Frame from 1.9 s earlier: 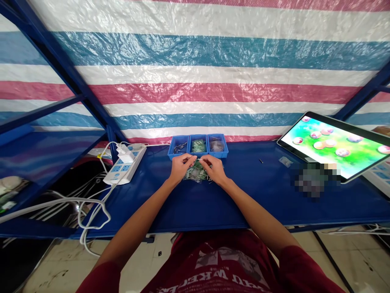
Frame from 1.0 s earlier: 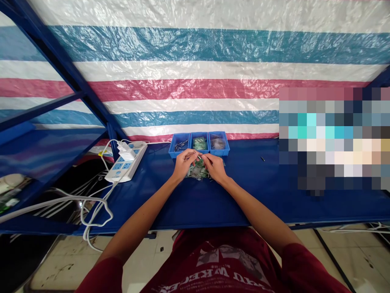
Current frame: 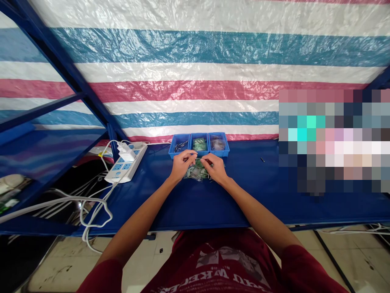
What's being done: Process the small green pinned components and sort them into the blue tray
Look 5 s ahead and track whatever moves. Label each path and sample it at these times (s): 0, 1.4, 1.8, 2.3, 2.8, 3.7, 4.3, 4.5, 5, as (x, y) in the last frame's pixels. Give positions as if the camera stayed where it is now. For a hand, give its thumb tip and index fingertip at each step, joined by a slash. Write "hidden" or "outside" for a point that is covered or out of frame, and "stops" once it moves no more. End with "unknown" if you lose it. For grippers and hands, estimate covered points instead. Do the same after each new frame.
left hand: (197, 156)/(198, 155) (197, 157)/(199, 155) (194, 154)/(199, 151) (197, 158)/(200, 152) (194, 155)/(192, 160) (191, 156)/(189, 162) (190, 155)/(193, 157) stops
right hand: (202, 159)/(201, 164) (207, 155)/(203, 154) (204, 157)/(200, 157) (201, 159)/(199, 161) (204, 156)/(202, 158) (210, 157)/(209, 159) (200, 176)/(203, 171) (201, 180)/(199, 170) (202, 176)/(199, 171)

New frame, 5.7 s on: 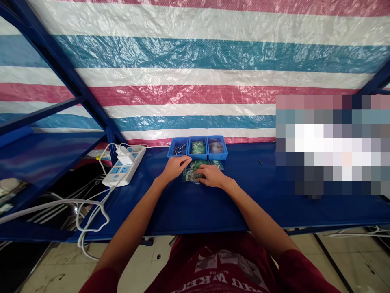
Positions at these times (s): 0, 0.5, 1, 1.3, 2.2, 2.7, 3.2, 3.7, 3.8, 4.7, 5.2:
small green circuit boards: hidden hidden hidden (199, 167) (199, 165) (196, 162) (197, 163) (196, 163) (197, 162) (197, 161) (196, 157)
left hand: (191, 160)/(192, 163) (191, 160)/(191, 163) (191, 161)/(192, 163) (191, 161)/(191, 164) (198, 164)/(198, 162) (195, 160)/(194, 155) (195, 161)/(193, 164) (192, 157)/(195, 159) (195, 160)/(196, 160) (196, 163)/(194, 164) (193, 158)/(191, 151)
right hand: (198, 179)/(193, 174) (197, 180)/(195, 176) (200, 176)/(196, 176) (202, 170)/(197, 170) (205, 160)/(199, 160) (201, 163)/(196, 161) (202, 161)/(199, 158) (203, 162)/(197, 160) (202, 161)/(199, 161) (202, 160)/(200, 159) (204, 161)/(199, 153)

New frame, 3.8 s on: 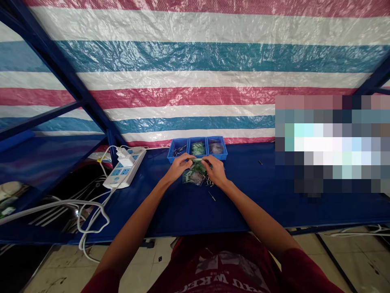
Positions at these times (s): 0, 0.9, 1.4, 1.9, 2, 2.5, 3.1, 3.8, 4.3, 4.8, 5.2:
left hand: (194, 161)/(196, 161) (196, 164)/(194, 165) (193, 159)/(191, 152) (196, 163)/(196, 163) (197, 164)/(196, 165) (194, 161)/(194, 156) (195, 161)/(194, 160) (196, 164)/(196, 165) (194, 161)/(194, 155) (195, 160)/(193, 156) (192, 159)/(194, 158)
right hand: (202, 161)/(199, 162) (202, 161)/(200, 160) (204, 162)/(199, 154) (202, 161)/(200, 162) (202, 162)/(200, 161) (202, 163)/(197, 159) (205, 161)/(198, 157) (202, 162)/(198, 161) (205, 162)/(197, 158) (202, 162)/(198, 153) (203, 163)/(196, 158)

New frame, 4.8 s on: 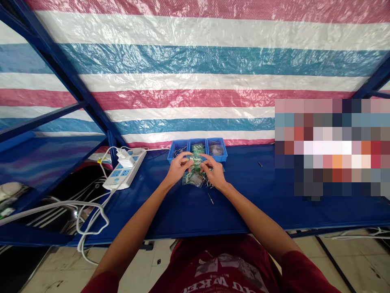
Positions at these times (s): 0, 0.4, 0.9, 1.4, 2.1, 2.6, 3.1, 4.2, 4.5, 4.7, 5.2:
left hand: (195, 161)/(194, 157) (192, 160)/(195, 160) (196, 163)/(195, 164) (194, 161)/(195, 157) (194, 162)/(195, 161) (192, 159)/(192, 156) (197, 167)/(200, 163) (192, 160)/(197, 160) (195, 162)/(195, 163) (194, 161)/(193, 158) (195, 165)/(197, 163)
right hand: (202, 164)/(198, 155) (203, 164)/(196, 160) (201, 163)/(200, 160) (202, 164)/(197, 161) (201, 163)/(198, 164) (204, 163)/(198, 157) (205, 164)/(201, 163) (202, 164)/(198, 163) (202, 163)/(199, 158) (205, 163)/(196, 158) (202, 163)/(199, 163)

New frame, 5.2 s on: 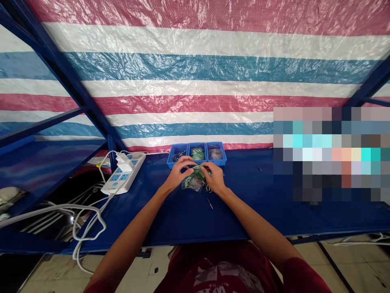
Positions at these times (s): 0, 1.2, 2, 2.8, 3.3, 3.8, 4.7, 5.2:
small green circuit boards: (197, 168) (198, 153) stops
left hand: (194, 169)/(197, 167) (197, 151)/(200, 150) (193, 161)/(194, 161) (196, 168)/(196, 169) (191, 162)/(191, 167) (195, 167)/(194, 168) (196, 167)/(195, 166) (195, 166)/(197, 162)
right hand: (202, 167)/(199, 167) (213, 160)/(207, 159) (205, 179)/(205, 181) (200, 165)/(199, 171) (196, 162)/(195, 163) (200, 163)/(201, 170) (199, 165)/(196, 169) (203, 163)/(199, 164)

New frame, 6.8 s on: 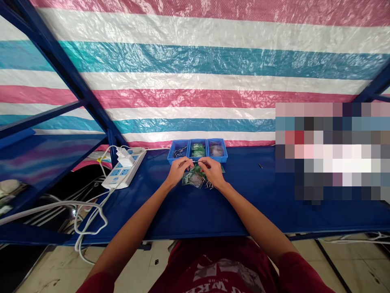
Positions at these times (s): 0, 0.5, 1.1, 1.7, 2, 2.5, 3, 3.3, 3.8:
left hand: (193, 161)/(193, 167) (195, 161)/(194, 161) (195, 162)/(195, 159) (194, 160)/(194, 157) (193, 161)/(193, 163) (193, 161)/(193, 161) (194, 160)/(195, 161) (194, 161)/(197, 160) (195, 161)/(195, 156)

